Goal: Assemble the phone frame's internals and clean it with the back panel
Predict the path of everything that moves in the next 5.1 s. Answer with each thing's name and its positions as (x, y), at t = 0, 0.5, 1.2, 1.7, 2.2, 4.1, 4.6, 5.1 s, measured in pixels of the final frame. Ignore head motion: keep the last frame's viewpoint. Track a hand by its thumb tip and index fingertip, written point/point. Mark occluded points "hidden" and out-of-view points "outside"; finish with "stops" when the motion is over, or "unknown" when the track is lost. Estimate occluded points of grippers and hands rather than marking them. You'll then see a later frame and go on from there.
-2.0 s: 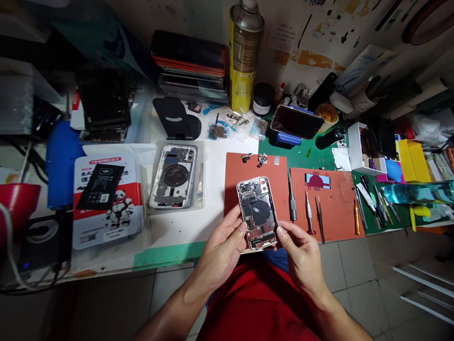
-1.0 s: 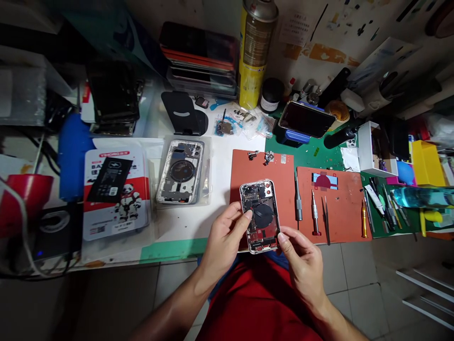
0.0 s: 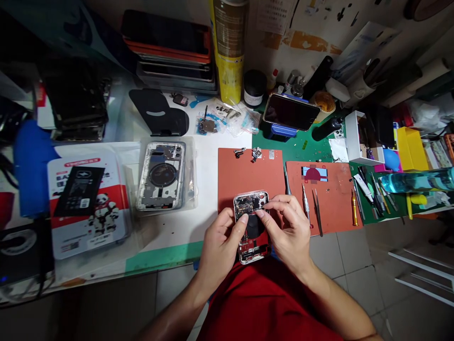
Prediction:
open phone frame with black coil and internals: (253, 226) (252, 227) (251, 225) (248, 223) (257, 217) (254, 214) stops
gold screwdriver: (354, 207) (354, 207) (354, 207) (354, 207) (354, 207) (377, 208) (367, 198) (353, 202)
left hand: (247, 215)/(247, 221) (246, 214)/(247, 220) (242, 213)/(244, 218) (251, 212)/(246, 211) unknown
right hand: (263, 211)/(263, 209) (262, 212)/(262, 211) (262, 209)/(261, 208) (267, 218)/(268, 208) (272, 208)/(269, 207) (380, 199)/(380, 204) (370, 192)/(374, 197) (357, 197)/(361, 201)

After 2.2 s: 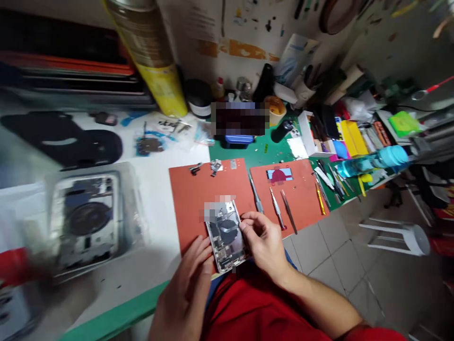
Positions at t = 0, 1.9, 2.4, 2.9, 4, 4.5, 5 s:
gold screwdriver: (319, 198) (335, 196) (326, 189) (314, 196) (247, 228) (250, 229) (246, 227)
right hand: (240, 222)/(238, 221) (335, 188)/(337, 191) (326, 183)/(331, 186) (315, 192)/(320, 194) (245, 222)/(254, 220) (247, 229)/(255, 225) (245, 224)/(252, 222)

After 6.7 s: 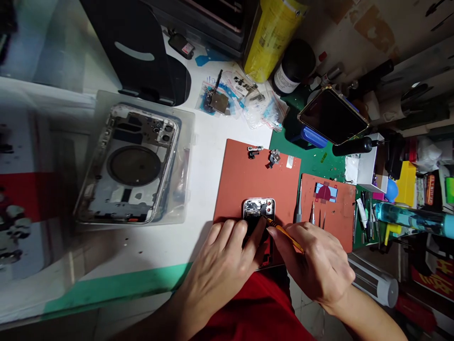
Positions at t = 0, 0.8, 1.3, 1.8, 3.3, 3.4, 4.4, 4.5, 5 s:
gold screwdriver: (287, 236) (278, 230) hidden hidden (371, 239) (337, 242) (294, 247) stops
left hand: (251, 245)/(257, 233) (248, 245)/(253, 239) (254, 244)/(260, 229) (255, 245)/(259, 229) (240, 242)/(258, 244) (244, 242)/(257, 240) (247, 244)/(258, 246) stops
right hand: (279, 234)/(280, 232) (285, 241)/(270, 229) (277, 234)/(267, 229) (276, 232)/(265, 226) (381, 233)/(379, 233) (350, 236)/(348, 234) (298, 241)/(300, 236) (297, 241)/(300, 236) (295, 246)/(303, 236)

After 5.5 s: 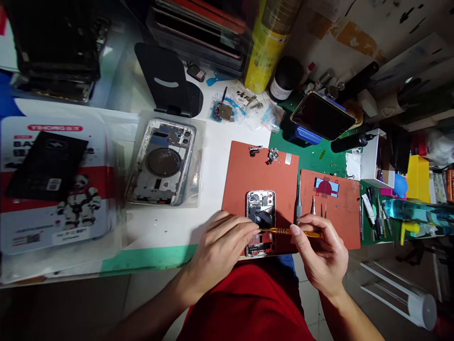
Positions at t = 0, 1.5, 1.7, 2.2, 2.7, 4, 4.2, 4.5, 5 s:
gold screwdriver: (292, 232) (290, 230) (290, 229) (294, 227) (288, 209) (283, 206) (281, 207) (280, 205) (277, 207)
left hand: (251, 229)/(258, 231) (252, 230)/(259, 232) (253, 230)/(260, 233) (260, 236)/(258, 221) (261, 235)/(267, 220) (262, 235)/(262, 225) (260, 236)/(260, 233) stops
right hand: (293, 231)/(299, 223) (293, 228)/(294, 221) (293, 227)/(294, 220) (298, 223)/(300, 218) (289, 213)/(281, 205) (284, 210)/(277, 203) (281, 215)/(269, 205) (279, 207)/(268, 202) (276, 205)/(263, 203)

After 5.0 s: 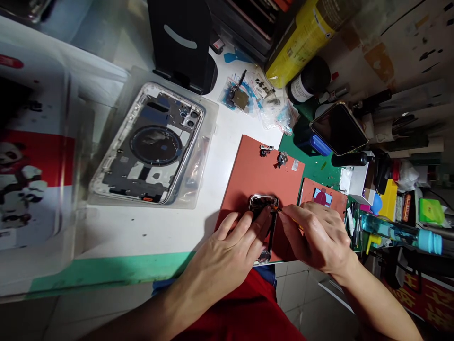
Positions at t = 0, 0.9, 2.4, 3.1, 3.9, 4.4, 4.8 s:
gold screwdriver: (292, 220) (290, 218) (331, 239) (320, 225) (301, 215) (296, 219) (288, 215)
left hand: (257, 244)/(255, 243) (255, 244)/(254, 242) (267, 241)/(272, 217) (266, 240)/(270, 220) (261, 242)/(266, 224) (255, 244)/(260, 233) (256, 242)/(262, 232)
right hand: (289, 217)/(279, 214) (289, 220)/(278, 216) (332, 241)/(339, 242) (314, 232)/(339, 221) (300, 213)/(302, 211) (293, 220)/(292, 213) (295, 222)/(281, 213)

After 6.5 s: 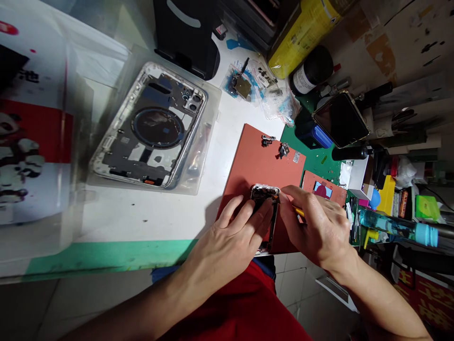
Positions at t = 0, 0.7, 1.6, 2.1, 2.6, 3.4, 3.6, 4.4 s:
gold screwdriver: (298, 209) (294, 202) (288, 202) (290, 201) (303, 213) (327, 221) (319, 222) (305, 216)
left hand: (258, 235)/(255, 232) (256, 234)/(259, 229) (256, 232)/(260, 226) (255, 232)/(261, 226) (269, 241)/(271, 219) (277, 237)/(278, 212) (277, 237)/(278, 211) (266, 238)/(269, 226)
right hand: (288, 198)/(283, 196) (290, 205)/(278, 197) (292, 207)/(276, 204) (290, 205)/(277, 196) (306, 214)/(305, 211) (328, 222)/(335, 218) (317, 224)/(325, 218) (303, 217)/(306, 210)

